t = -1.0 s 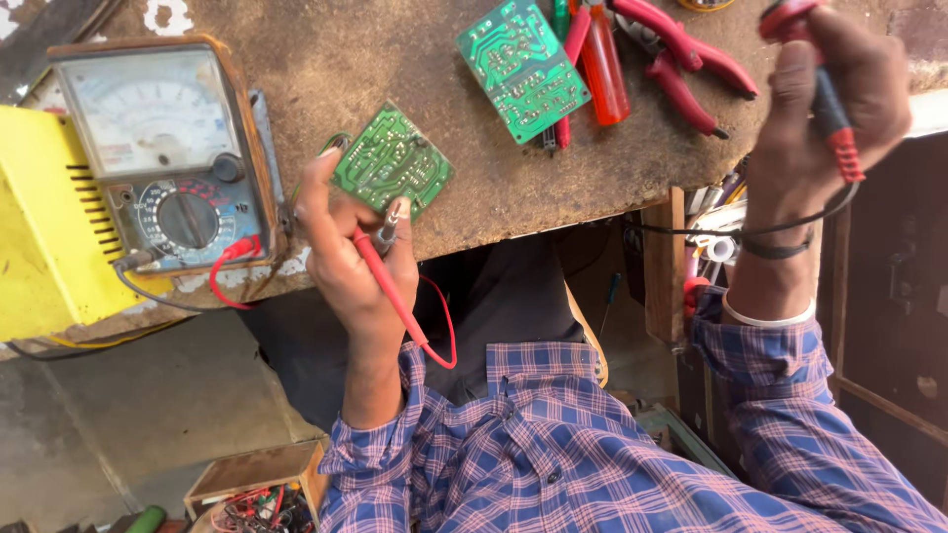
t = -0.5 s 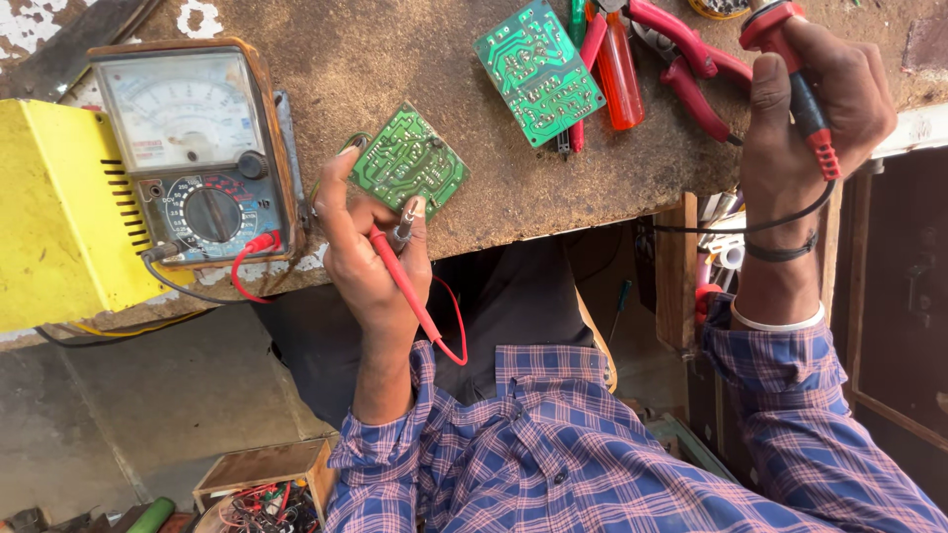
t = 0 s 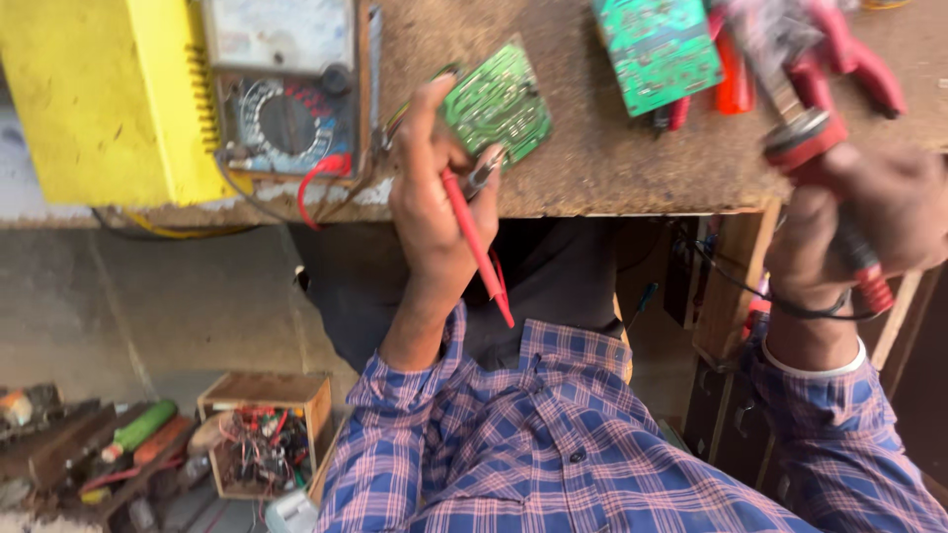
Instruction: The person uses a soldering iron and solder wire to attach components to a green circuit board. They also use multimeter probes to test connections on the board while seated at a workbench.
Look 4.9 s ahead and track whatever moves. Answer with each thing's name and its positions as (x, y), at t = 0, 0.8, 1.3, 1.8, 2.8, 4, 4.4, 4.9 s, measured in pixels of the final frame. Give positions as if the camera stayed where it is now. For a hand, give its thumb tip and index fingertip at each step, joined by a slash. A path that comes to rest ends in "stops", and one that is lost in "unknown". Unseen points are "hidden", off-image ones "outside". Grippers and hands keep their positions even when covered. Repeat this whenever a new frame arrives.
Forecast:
red and black soldering iron: (807, 145) (636, 208) (635, 211) (640, 207) (645, 200) (645, 198) (642, 202) (779, 135)
right hand: (808, 190)/(833, 151) (637, 239)/(646, 218) (636, 232)/(631, 233) (639, 231)/(646, 226) (644, 229)/(653, 213) (646, 231)/(656, 212) (642, 232)/(652, 214) (768, 189)/(790, 153)

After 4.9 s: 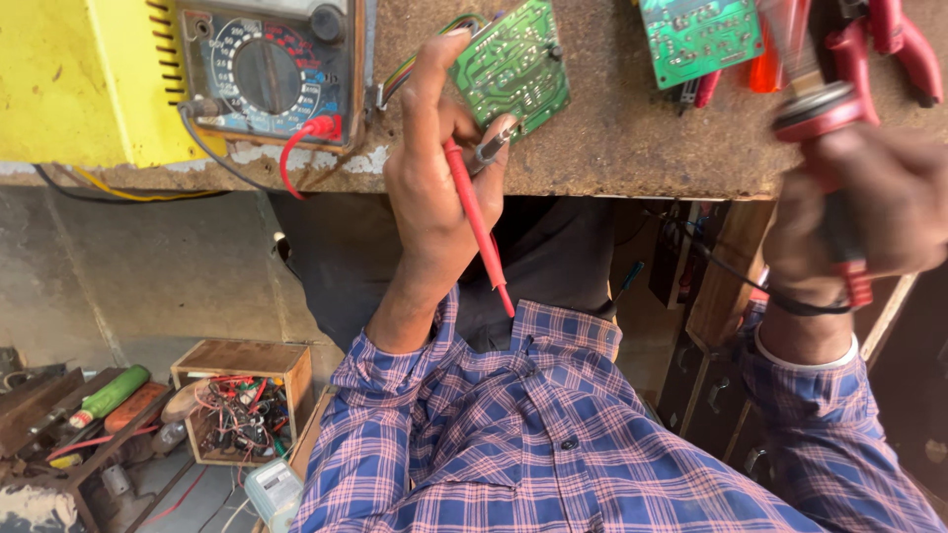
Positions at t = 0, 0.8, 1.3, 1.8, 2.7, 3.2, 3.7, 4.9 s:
small green circuit board: (511, 70) (513, 72) (507, 71) (510, 74) (512, 90) stops
red and black soldering iron: (818, 116) outside (876, 142) (654, 186) (652, 173) (646, 181) (648, 179) (654, 172)
left hand: (510, 126)/(447, 48) (508, 118)/(451, 51) (505, 122)/(438, 51) (504, 130)/(453, 58) (501, 126)/(444, 59) stops
right hand: (798, 174)/(826, 136) outside (883, 182)/(875, 135) (654, 230)/(678, 195) (650, 226)/(674, 183) (644, 229)/(666, 190) (645, 231)/(668, 191) (649, 225)/(674, 184)

